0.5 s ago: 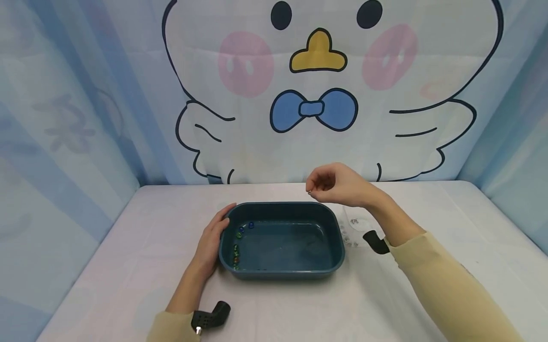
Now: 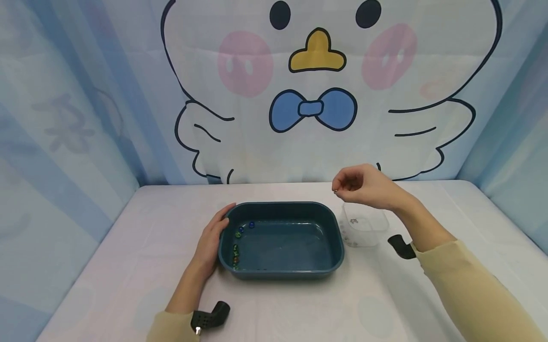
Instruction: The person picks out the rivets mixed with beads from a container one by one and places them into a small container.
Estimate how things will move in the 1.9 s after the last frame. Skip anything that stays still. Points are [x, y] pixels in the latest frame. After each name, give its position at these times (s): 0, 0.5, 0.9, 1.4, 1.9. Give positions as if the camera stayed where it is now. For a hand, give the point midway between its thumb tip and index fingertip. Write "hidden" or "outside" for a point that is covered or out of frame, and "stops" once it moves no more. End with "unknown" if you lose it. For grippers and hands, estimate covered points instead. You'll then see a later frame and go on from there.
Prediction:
small metal rivet: [335, 193] [348, 199] [355, 207] hidden hidden
right hand: [338, 195] [350, 201] [357, 209] [357, 210] unknown

